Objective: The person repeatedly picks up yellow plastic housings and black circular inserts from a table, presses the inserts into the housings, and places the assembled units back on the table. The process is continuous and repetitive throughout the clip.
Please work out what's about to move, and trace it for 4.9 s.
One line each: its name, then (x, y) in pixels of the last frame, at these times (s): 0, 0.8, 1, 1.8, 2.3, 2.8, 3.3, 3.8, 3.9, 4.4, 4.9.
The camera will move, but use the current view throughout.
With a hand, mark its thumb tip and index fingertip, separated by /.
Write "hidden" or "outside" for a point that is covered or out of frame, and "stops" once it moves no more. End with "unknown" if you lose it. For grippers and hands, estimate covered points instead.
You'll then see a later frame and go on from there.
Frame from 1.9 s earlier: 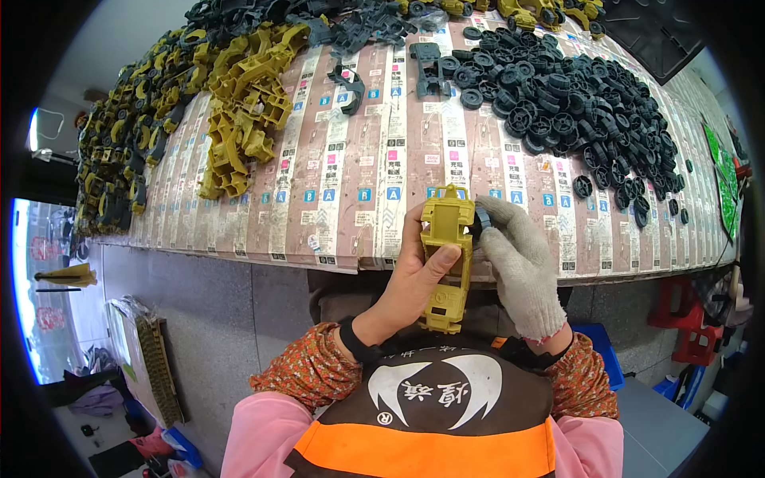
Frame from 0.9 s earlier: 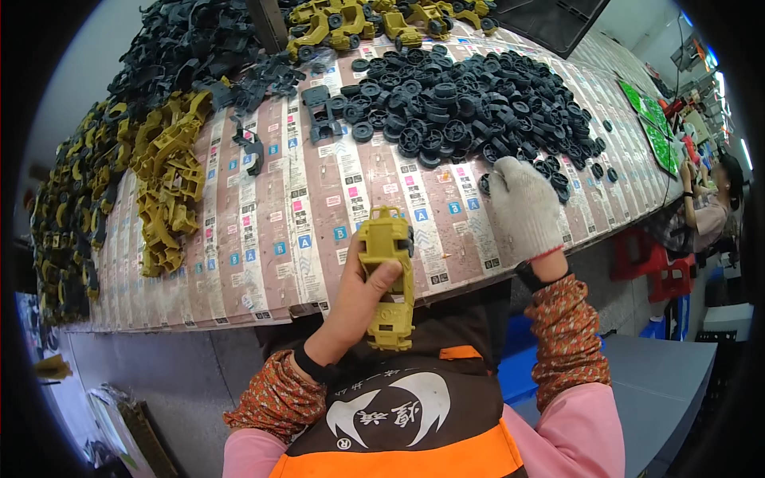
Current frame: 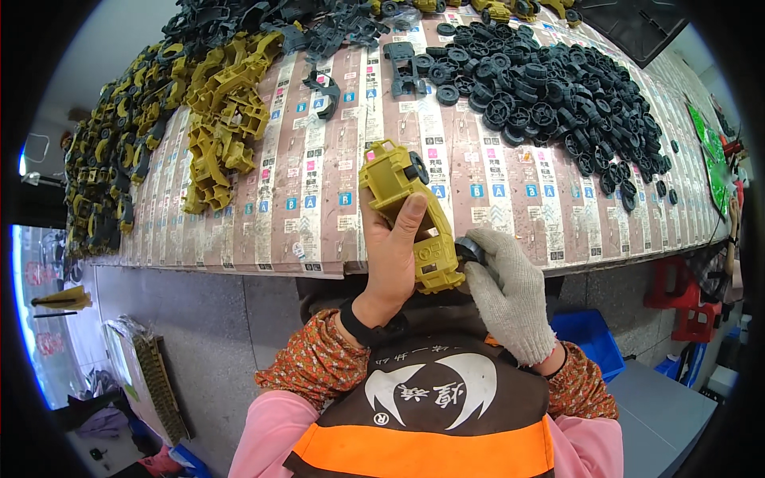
yellow toy car housing: (412, 217) (402, 220) (409, 237) (467, 208) (422, 220) (427, 241) (445, 257) (456, 258) (457, 263) (436, 244) (405, 225)
black wheel insert: (418, 167) (406, 178) (415, 197) hidden hidden hidden hidden hidden hidden hidden hidden
black wheel insert: (469, 251) hidden hidden hidden hidden hidden (430, 211) (436, 220) (439, 224) (416, 192) (396, 193)
black wheel insert: hidden hidden hidden hidden hidden (571, 187) (485, 206) (473, 200) (471, 199) (459, 193) (408, 163)
left hand: (418, 197)/(403, 179) (399, 213)/(361, 175) (415, 251)/(358, 188) (389, 223)/(426, 176) (423, 196)/(432, 186) (429, 202)/(425, 179) (456, 233)/(438, 190) (475, 251)/(446, 188) (476, 262)/(449, 193) (448, 211)/(427, 166) (372, 178)/(405, 181)
right hand: (476, 264)/(475, 235) (452, 281)/(456, 250) (450, 293)/(455, 272) (524, 228)/(511, 216) (583, 162)/(590, 160) (571, 190)/(574, 173) (489, 217)/(485, 192) (492, 238)/(488, 209) (493, 242)/(490, 220) (553, 110)/(557, 101) (493, 200)/(488, 187)

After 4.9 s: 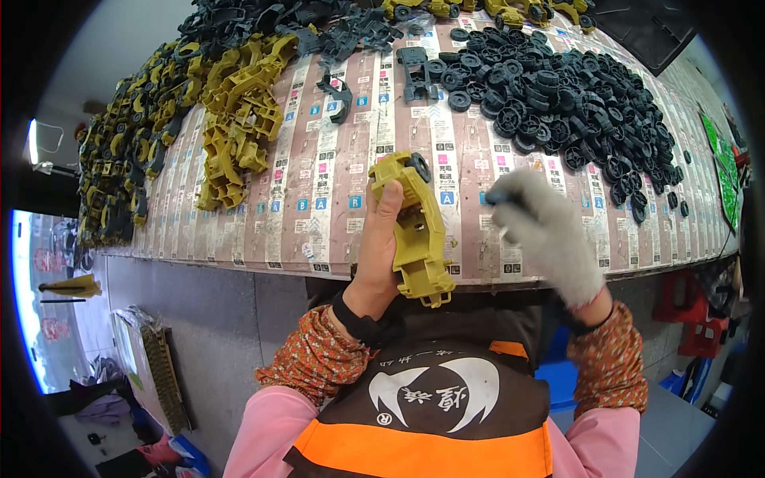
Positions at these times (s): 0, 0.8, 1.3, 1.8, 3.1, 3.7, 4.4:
yellow toy car housing: (415, 229) (417, 230) (422, 169) hidden hidden hidden hidden
yellow toy car housing: hidden hidden hidden hidden (335, 185) (358, 223) (412, 246)
black wheel insert: (407, 197) (373, 198) (385, 136) hidden hidden hidden hidden
left hand: (383, 182)/(417, 185) (431, 215)/(373, 160) (401, 169)/(364, 135) (253, 141)/(238, 124) (309, 182)/(353, 161) (350, 204)/(374, 196) (409, 219)/(400, 183)
right hand: (503, 207)/(499, 194) (474, 289)/(459, 251) (429, 233)/(438, 198) outside (459, 88)/(452, 76) (466, 191)/(458, 172) (444, 200)/(429, 182)

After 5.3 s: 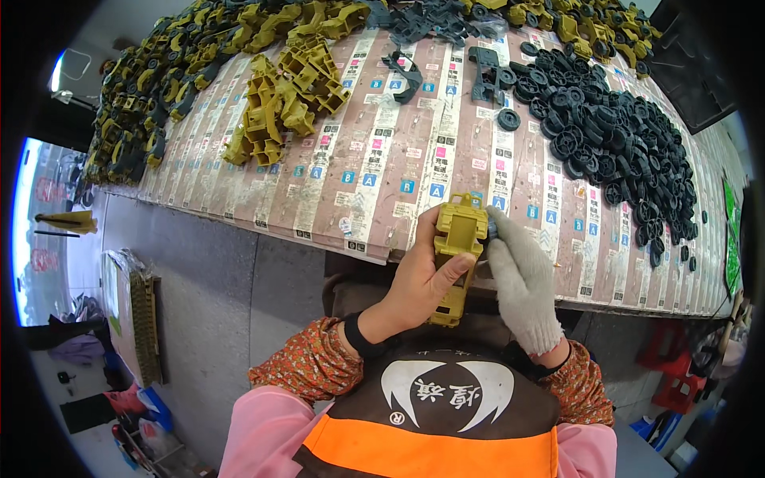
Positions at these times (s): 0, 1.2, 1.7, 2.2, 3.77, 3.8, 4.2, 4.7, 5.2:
yellow toy car housing: (454, 257) (412, 214) (422, 217) (425, 219) (451, 223) (450, 224) (459, 251) (475, 262) (479, 266)
black wheel insert: (490, 226) (422, 167) (433, 166) hidden hidden hidden hidden hidden hidden
black wheel insert: hidden (471, 202) (466, 255) (468, 258) hidden hidden hidden (466, 215) (469, 230)
black wheel insert: hidden hidden hidden hidden hidden hidden (542, 193) (517, 222) (514, 243)
left hand: (472, 257)/(447, 205) (396, 177)/(411, 173) (404, 183)/(420, 174) (430, 210)/(410, 170) (444, 180)/(458, 166) (448, 184)/(459, 168) (472, 212)/(468, 183) (497, 246)/(475, 184) (499, 267)/(488, 196)
right hand: (497, 249)/(492, 210) (474, 210)/(467, 187) (474, 267)/(463, 238) (473, 279)/(467, 244) (587, 149)/(600, 156) (584, 148)/(597, 154) (550, 194)/(551, 188) (517, 238)/(523, 206) (517, 251)/(515, 228)

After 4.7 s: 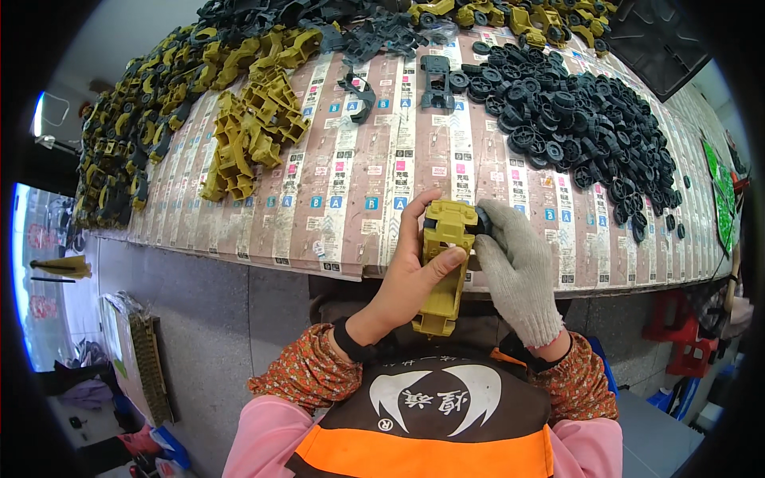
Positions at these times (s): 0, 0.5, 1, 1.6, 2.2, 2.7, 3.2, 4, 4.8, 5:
yellow toy car housing: (443, 268) (449, 271) (428, 259) (413, 247) (411, 243) (418, 249) (423, 160) hidden hidden hidden
yellow toy car housing: hidden hidden hidden hidden hidden hidden hidden (270, 94) (344, 146) (335, 140)
black wheel insert: (428, 223) (434, 238) (410, 207) (390, 203) (370, 200) (381, 215) (376, 134) hidden hidden hidden
black wheel insert: (480, 222) (481, 243) (453, 208) (420, 189) (413, 184) (428, 201) hidden hidden hidden hidden
black wheel insert: hidden hidden hidden (492, 202) (453, 271) hidden hidden hidden hidden hidden
black wheel insert: hidden hidden hidden hidden (543, 210) (543, 210) (543, 210) (543, 210) (547, 212) (538, 227)
left hand: (462, 249)/(435, 192) (469, 269)/(448, 201) (445, 232)/(425, 181) (403, 203)/(392, 173) (405, 207)/(374, 168) (430, 230)/(381, 177) (381, 179)/(343, 139) (303, 104)/(264, 83) (358, 161)/(350, 114) (363, 152)/(345, 112)
right hand: (483, 238)/(485, 205) (486, 250)/(480, 228) (540, 137)/(551, 137) (501, 203)/(499, 188) (461, 285)/(456, 259) (463, 309)/(455, 272) (444, 198)/(448, 181) (494, 114)/(488, 92) (550, 212)/(558, 201) (544, 229)/(547, 220)

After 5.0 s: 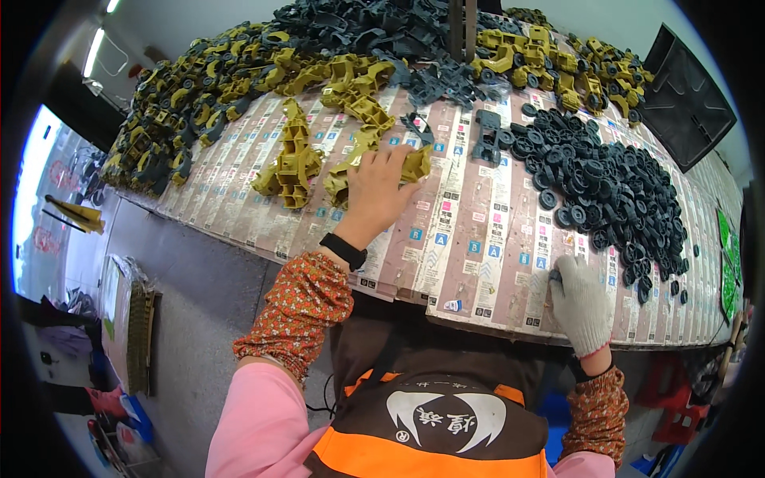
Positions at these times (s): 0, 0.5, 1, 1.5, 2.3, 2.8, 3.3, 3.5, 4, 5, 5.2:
yellow toy car housing: (392, 170) (442, 243) (460, 284) (468, 293) (445, 267) (438, 249) (438, 250) (458, 251) (451, 250) (495, 262) (461, 268)
black wheel insert: (556, 276) (529, 246) (497, 247) (483, 241) (464, 233) (455, 206) (453, 204) (461, 207) (478, 212) (517, 295) hidden
black wheel insert: hidden hidden hidden hidden hidden (480, 271) (474, 288) (472, 292) (466, 301) (457, 263) (445, 220)
black wheel insert: hidden hidden hidden hidden hidden hidden hidden hidden (557, 216) (541, 242) (493, 279)
left hand: (414, 186)/(406, 146) (424, 189)/(457, 197) (471, 254)/(462, 226) (490, 287)/(473, 236) (449, 235)/(442, 210) (420, 207)/(446, 214) (431, 221)/(435, 202) (466, 243)/(435, 186) (434, 204)/(463, 210) (429, 237)/(457, 213) (451, 226)/(453, 208)
right hand: (560, 280)/(564, 272) (531, 254)/(526, 235) (496, 264)/(499, 234) (499, 287)/(498, 263) (545, 201)/(550, 195) (490, 279)/(480, 256) (483, 302)/(474, 276) (478, 328)/(480, 282) (565, 219)/(565, 206) (534, 247)/(537, 241) (497, 280)/(491, 274)

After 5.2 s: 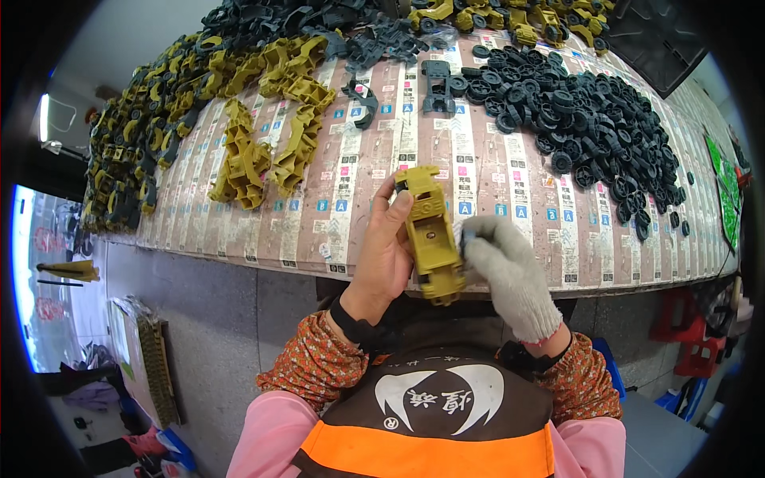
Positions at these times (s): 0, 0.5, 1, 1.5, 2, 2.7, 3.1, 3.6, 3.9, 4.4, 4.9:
yellow toy car housing: (430, 235) (434, 269) (449, 267) (460, 266) (418, 235) (411, 228) (415, 230) (415, 232) (440, 152) hidden hidden
yellow toy car housing: (293, 159) (293, 159) (293, 159) (293, 159) (293, 159) (293, 159) (293, 159) (293, 159) (293, 159) (293, 159) (309, 139)
black wheel insert: (402, 186) (418, 206) (435, 227) (450, 221) (418, 205) (370, 182) (375, 198) (385, 154) (390, 133) hidden hidden
black wheel insert: (467, 241) (470, 221) (481, 226) (492, 231) (432, 178) (412, 167) (421, 181) hidden hidden hidden hidden
black wheel insert: hidden hidden hidden hidden (532, 180) (458, 254) hidden hidden hidden hidden hidden
left hand: (407, 193)/(410, 171) (429, 214)/(441, 193) (475, 255)/(449, 197) (479, 240)/(464, 195) (395, 177)/(415, 170) (392, 178)/(379, 150) (412, 199)/(367, 155) (418, 221)/(357, 176) (395, 157)/(371, 119) (258, 155)/(246, 142) (321, 138)/(299, 132)
right hand: (472, 242)/(465, 235) (482, 224)/(471, 206) (488, 242)/(482, 211) (525, 212)/(510, 191) (527, 203)/(525, 169) (465, 269)/(454, 236) (465, 301)/(457, 240) (438, 301)/(448, 230) (475, 178)/(467, 167) outside (566, 122)/(562, 115)

